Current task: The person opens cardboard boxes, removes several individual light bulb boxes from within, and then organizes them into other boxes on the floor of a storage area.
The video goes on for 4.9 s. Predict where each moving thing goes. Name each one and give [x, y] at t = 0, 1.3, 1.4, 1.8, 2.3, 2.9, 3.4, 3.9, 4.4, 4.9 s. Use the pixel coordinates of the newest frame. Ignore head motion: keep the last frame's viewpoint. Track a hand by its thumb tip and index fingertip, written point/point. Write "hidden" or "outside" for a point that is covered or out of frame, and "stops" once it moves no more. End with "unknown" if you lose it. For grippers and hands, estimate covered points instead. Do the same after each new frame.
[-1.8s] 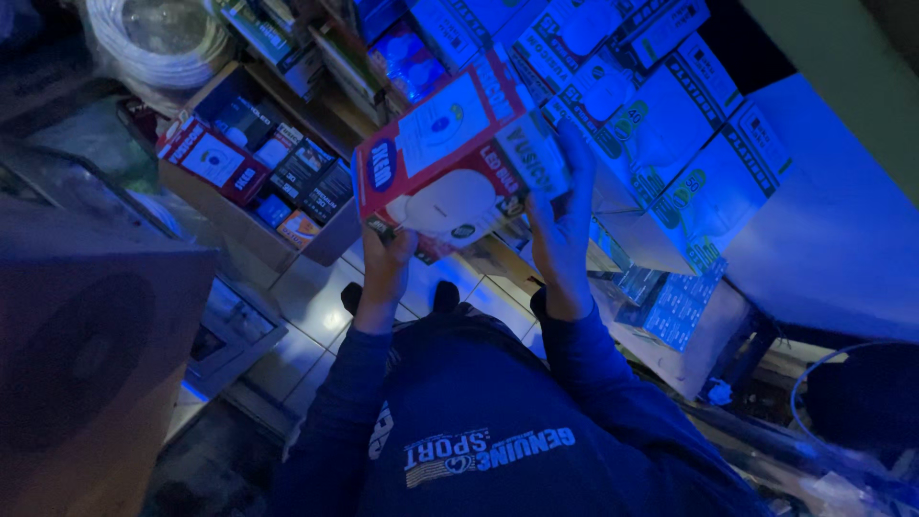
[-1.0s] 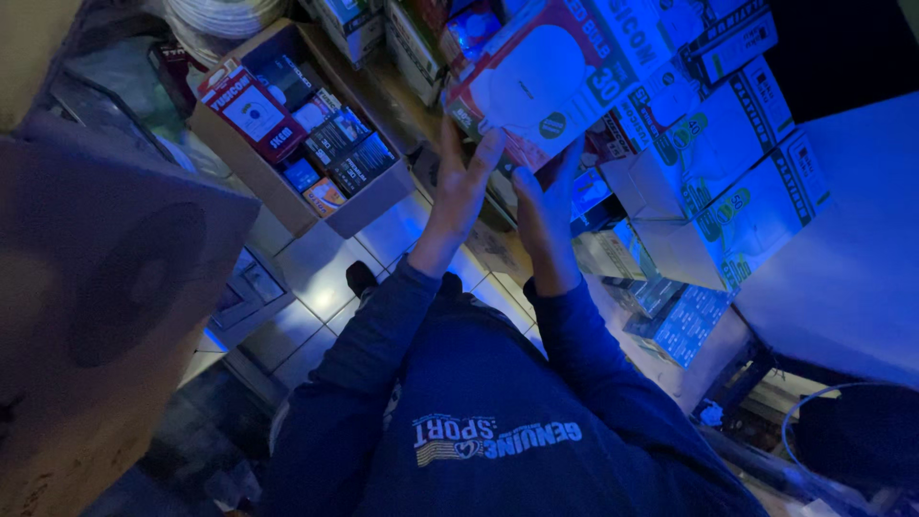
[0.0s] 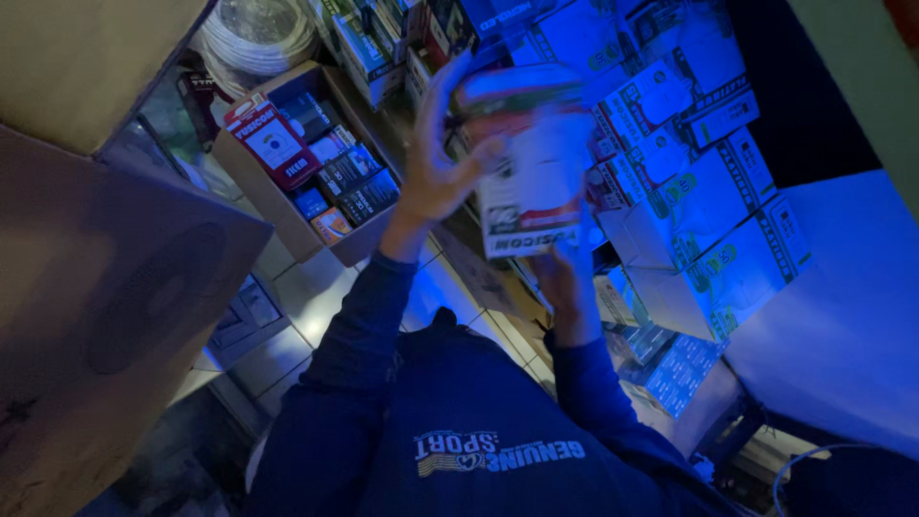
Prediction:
red and white Yusicom bulb box: [528, 161] [535, 31] stops
large brown Sanex cardboard box: [115, 294] [115, 294] [115, 294] [115, 294] outside outside outside outside outside outside
left hand: [500, 142]/[470, 63] [465, 180]/[446, 127] [421, 190]/[391, 134] [249, 262]/[170, 224] [109, 134]/outside outside outside outside outside outside
right hand: [563, 244]/[568, 190] [474, 157]/[452, 128] [427, 152]/[400, 116] [149, 148]/[151, 24] [132, 118]/[109, 21] outside unknown

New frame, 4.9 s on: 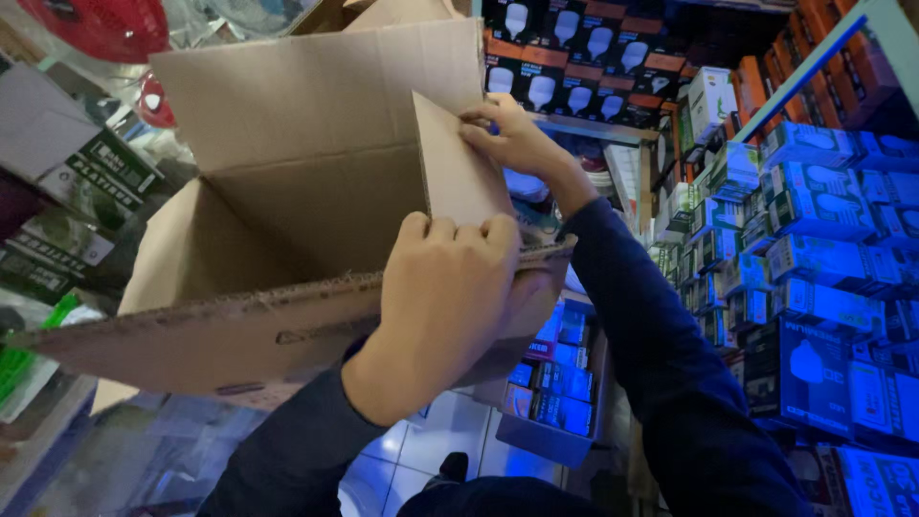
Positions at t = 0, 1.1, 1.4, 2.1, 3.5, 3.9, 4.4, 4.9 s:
red and white Yusicom bulb box: [543, 333] [543, 333] [543, 333] [543, 333] [543, 333] [543, 333] [543, 333] [521, 228]
large brown Sanex cardboard box: [323, 244] [318, 278] [324, 289] [290, 297] [402, 279] stops
left hand: [543, 277]/[492, 254] [484, 231]/[434, 176] [481, 243]/[440, 203] [478, 398]/[451, 279] [493, 371]/[469, 323] [559, 388]/[557, 365] [503, 367]/[493, 354] [479, 348]/[472, 346]
right hand: [466, 135]/[462, 115] [487, 145]/[470, 124] [475, 223]/[471, 147] [457, 247]/[458, 210] [478, 312]/[476, 260] [574, 327]/[565, 311] [513, 343]/[530, 332] [469, 303]/[508, 279]

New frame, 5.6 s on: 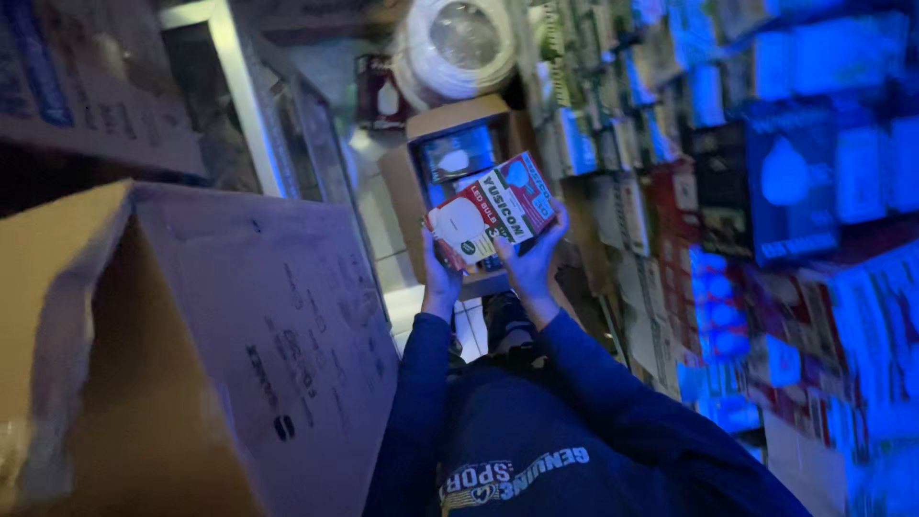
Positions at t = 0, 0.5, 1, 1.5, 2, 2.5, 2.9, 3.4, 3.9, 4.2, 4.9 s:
red and white Yusicom bulb box: [876, 316] [876, 316] [876, 316] [876, 316] [876, 316] [876, 316] outside outside outside stops
red and white Yusicom bulb box: [491, 213] [603, 278] [687, 371] [720, 342] [697, 292] [734, 308] [741, 315] [720, 299] [711, 305] [746, 304] [795, 286]
left hand: [425, 230]/[447, 239] [540, 276]/[553, 245] [682, 434]/[676, 305] [684, 417]/[641, 306] [729, 384]/[689, 304] [766, 384]/[721, 293] [777, 390]/[732, 290] [750, 368]/[712, 287] [745, 379]/[710, 311] [765, 368]/[753, 325] [775, 352]/[719, 279]
right hand: [497, 237]/[553, 197] [732, 391]/[732, 295] [766, 499]/[838, 380] [763, 443]/[775, 383] [886, 426]/outside [910, 334]/outside [918, 319]/outside outside [760, 467]/[885, 399] [737, 423]/[880, 405] [771, 390]/[912, 402]

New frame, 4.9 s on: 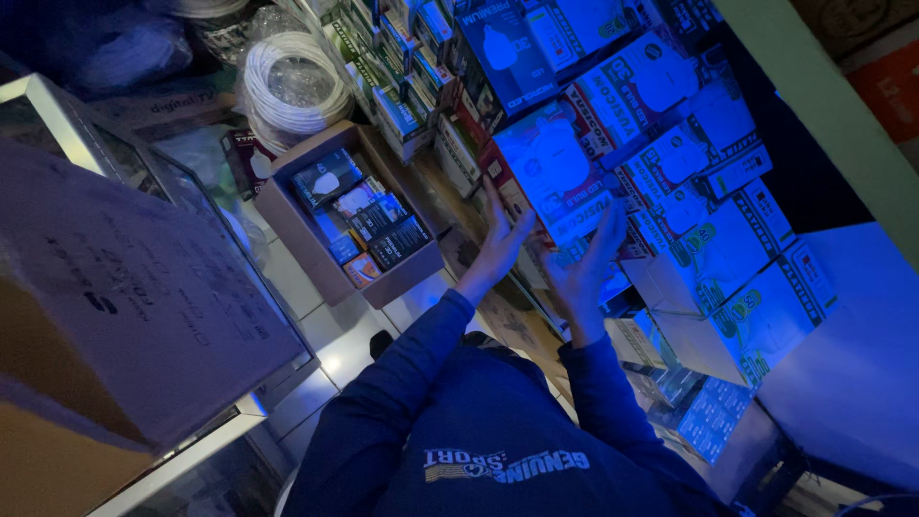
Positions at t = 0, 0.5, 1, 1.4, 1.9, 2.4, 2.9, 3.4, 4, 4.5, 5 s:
red and white Yusicom bulb box: [553, 172] [547, 172] [554, 173] [552, 174] [557, 165] [528, 235] stops
black Microled bulb box: [378, 217] [378, 217] [378, 217] [378, 217] [378, 217] [378, 217] [378, 217] [378, 217] [378, 217] [331, 271] [330, 268]
black Microled bulb box: [398, 243] [398, 243] [398, 243] [398, 243] [398, 243] [398, 243] [398, 243] [398, 243] [343, 291] stops
left hand: [526, 214]/[484, 182] [527, 218]/[485, 181] [537, 219]/[490, 179] [530, 222]/[488, 185] [539, 224]/[500, 180] [519, 230]/[479, 180] [422, 243]/[400, 210] [318, 286]/[307, 286] [308, 279]/[294, 280] [317, 289]/[308, 287] [316, 277]/[302, 280]
right hand: [536, 245]/[616, 205] [532, 248]/[619, 209] [537, 245]/[618, 210] [532, 246]/[631, 206] [541, 234]/[620, 200] [520, 256]/[599, 230] [405, 267]/[420, 232] [330, 284]/[338, 252] [331, 279]/[340, 243] [330, 273]/[344, 240] [334, 268]/[345, 245]

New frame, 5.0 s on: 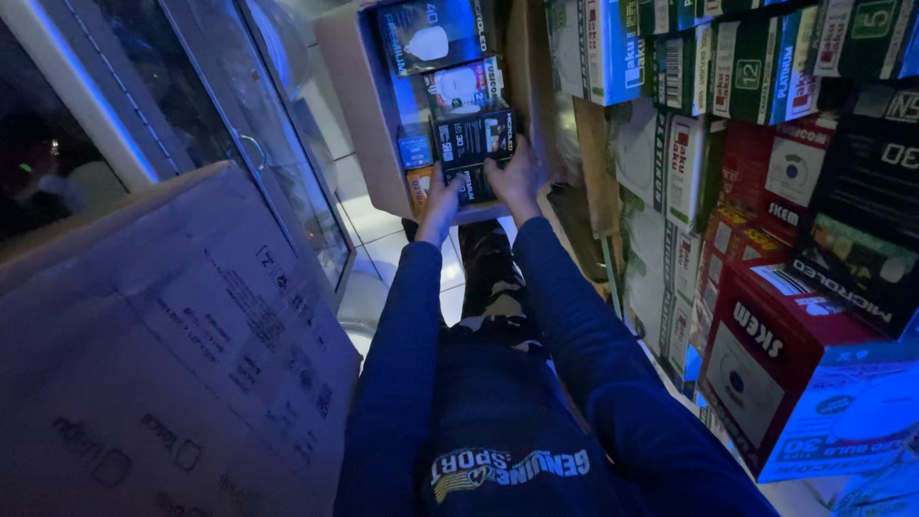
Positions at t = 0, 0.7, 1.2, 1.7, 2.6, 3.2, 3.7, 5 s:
black Microled bulb box: [475, 138] [475, 141] [511, 163] [519, 185] [510, 165] [593, 215] [736, 456] outside
black Microled bulb box: [474, 181] [472, 194] hidden hidden hidden hidden [605, 369] [615, 502]
left hand: [466, 172]/[443, 153] [452, 186]/[424, 170] [439, 215]/[447, 181] [424, 211]/[453, 174] [402, 178]/[455, 139] [494, 248]/[518, 180] outside/[785, 506] outside
right hand: [489, 162]/[517, 134] [482, 208]/[530, 180] [505, 284]/[571, 281] [510, 358]/[616, 397] [526, 282]/[620, 278] [557, 338]/[657, 314] outside outside

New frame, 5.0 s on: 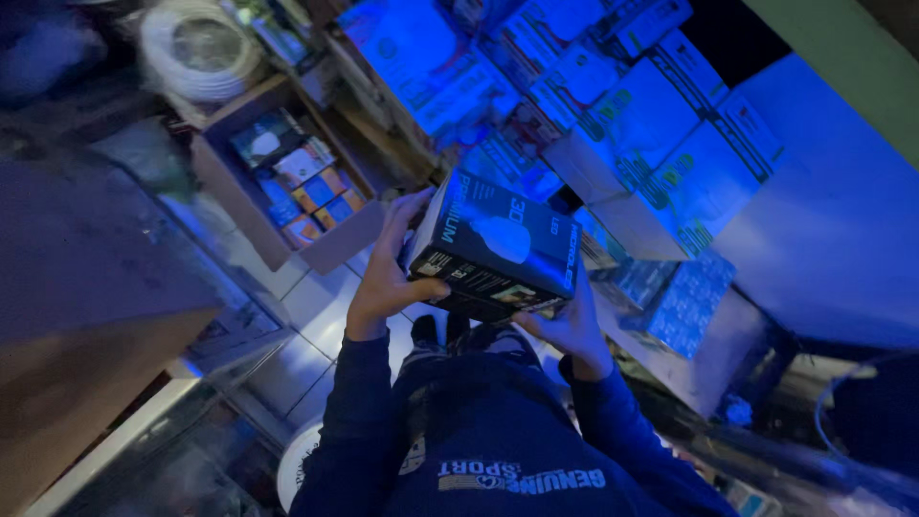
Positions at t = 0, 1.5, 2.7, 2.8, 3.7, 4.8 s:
black Microled bulb box: [500, 241] [689, 287] [690, 225] stops
black Microled bulb box: [477, 299] [572, 325] [611, 295] [610, 297] [617, 289] [611, 285]
blue multipack of small boxes: [684, 302] [684, 302] [684, 302] [684, 302] [695, 285] [784, 350]
left hand: [450, 291]/[430, 191] [555, 309]/[536, 265] [588, 303]/[567, 289] [589, 304]/[569, 290] [587, 295]/[569, 286] [585, 292]/[568, 287]
right hand: [520, 316]/[549, 236] [696, 364]/[726, 324] [678, 263]/[658, 265] [673, 276]/[661, 274] [627, 317]/[704, 297] [665, 274]/[729, 251]

